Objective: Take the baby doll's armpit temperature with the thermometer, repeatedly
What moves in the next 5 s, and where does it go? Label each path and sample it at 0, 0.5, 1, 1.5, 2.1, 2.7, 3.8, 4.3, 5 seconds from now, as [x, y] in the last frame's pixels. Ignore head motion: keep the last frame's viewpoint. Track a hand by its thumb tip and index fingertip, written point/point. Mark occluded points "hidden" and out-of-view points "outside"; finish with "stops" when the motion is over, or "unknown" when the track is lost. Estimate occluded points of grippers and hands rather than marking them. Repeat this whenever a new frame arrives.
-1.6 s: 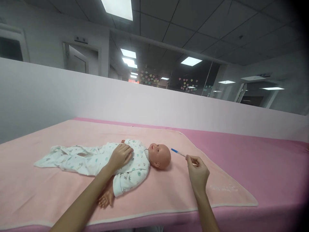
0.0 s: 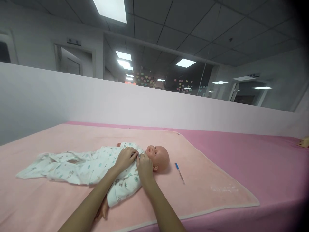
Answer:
left hand: [137, 152]/[138, 155] [138, 153]/[138, 156] [138, 152]/[139, 155] [138, 153]/[140, 155] [138, 153]/[139, 156] [139, 152]/[141, 154] [125, 153]/[126, 156] [126, 152]/[127, 156] [127, 151]/[127, 156]
right hand: [140, 156]/[139, 159] [140, 157]/[138, 160] [141, 157]/[138, 160] [141, 156]/[139, 159] [142, 159]/[138, 159] [141, 155]/[139, 157] [127, 156]/[127, 156] stops

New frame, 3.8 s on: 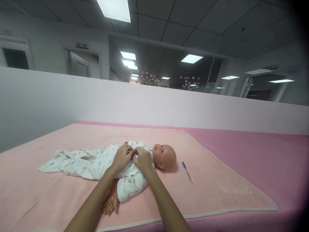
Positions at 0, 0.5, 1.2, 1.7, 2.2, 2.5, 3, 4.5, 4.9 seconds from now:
left hand: [132, 151]/[134, 154] [133, 150]/[134, 153] [134, 149]/[134, 154] [135, 148]/[135, 154] [124, 149]/[125, 153] [119, 150]/[120, 156] [120, 153]/[120, 158] [120, 153]/[122, 156] [117, 152]/[120, 151]
right hand: [134, 154]/[134, 153] [136, 154]/[135, 155] [136, 153]/[136, 153] [137, 153]/[134, 152] [137, 154]/[134, 154] [128, 158]/[127, 160] [124, 157]/[121, 157] [125, 156]/[122, 154] [132, 153]/[127, 149]

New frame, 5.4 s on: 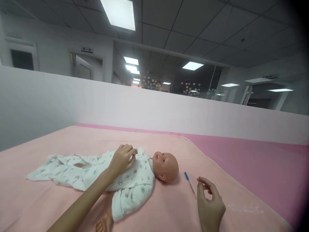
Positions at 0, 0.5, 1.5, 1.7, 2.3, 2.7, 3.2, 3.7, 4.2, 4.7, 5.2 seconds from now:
glass thermometer with blue cap: [191, 185] [191, 185] [192, 184] [195, 169] [144, 151] [142, 150] hidden hidden hidden hidden hidden
left hand: [133, 153]/[136, 153] [150, 158]/[147, 158] [141, 157]/[142, 158] [142, 150]/[144, 151] [144, 144]/[140, 150] [144, 147]/[142, 151] [145, 148]/[143, 152] [140, 144]/[140, 146] [137, 152]/[139, 149] [141, 150]/[138, 151] [145, 155]/[138, 154]
right hand: [201, 185]/[200, 180] [198, 191]/[197, 191] [199, 192]/[199, 198] [203, 178]/[203, 180] [151, 147]/[153, 152] [150, 149]/[149, 152] [149, 151]/[148, 153] [147, 157]/[148, 156] [142, 156]/[144, 152] [152, 156]/[149, 160] [165, 137]/[163, 139]

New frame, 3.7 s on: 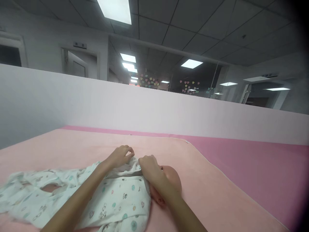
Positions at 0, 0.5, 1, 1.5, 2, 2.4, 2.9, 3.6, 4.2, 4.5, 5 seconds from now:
left hand: [133, 156]/[133, 157] [130, 164]/[133, 159] [135, 163]/[132, 162] [140, 168]/[132, 166] [140, 169]/[133, 168] unknown
right hand: [141, 172]/[143, 170] [136, 171]/[138, 165] [148, 172]/[143, 178] [164, 148]/[162, 150] unknown

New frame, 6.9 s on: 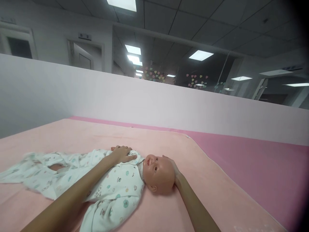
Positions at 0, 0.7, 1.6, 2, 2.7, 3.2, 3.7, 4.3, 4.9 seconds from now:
glass thermometer with blue cap: hidden hidden hidden hidden hidden hidden [135, 150] [133, 148] [140, 153]
left hand: [137, 156]/[132, 153] [137, 156]/[133, 153] [136, 156]/[132, 152] [136, 156]/[132, 152] [136, 157]/[132, 154] [134, 156]/[133, 153] [131, 149]/[128, 153] [134, 148]/[133, 151] [133, 153]/[131, 158]
right hand: [162, 155]/[152, 163] [163, 155]/[152, 161] [162, 155]/[152, 162] [162, 154]/[151, 161] [163, 151]/[159, 153] [141, 169]/[137, 159] [139, 148]/[138, 150] [135, 159]/[133, 159] [144, 153]/[143, 154]

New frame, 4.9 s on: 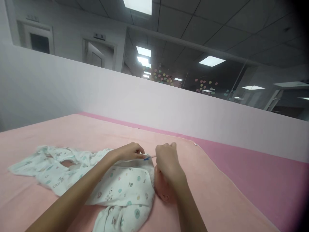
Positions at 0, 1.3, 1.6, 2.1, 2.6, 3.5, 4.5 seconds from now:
glass thermometer with blue cap: [153, 157] [151, 128] [151, 129] [201, 145] [215, 222] [198, 221] [201, 223]
left hand: [146, 157]/[142, 161] [137, 128]/[138, 124] [137, 130]/[137, 126] [147, 137]/[150, 137] [149, 166]/[149, 170] [148, 169]/[149, 169] [147, 166]/[149, 164]
right hand: [156, 157]/[156, 158] [170, 136]/[167, 131] [171, 137]/[168, 132] [228, 158]/[224, 150] outside/[223, 227] outside [147, 174]/[144, 167]

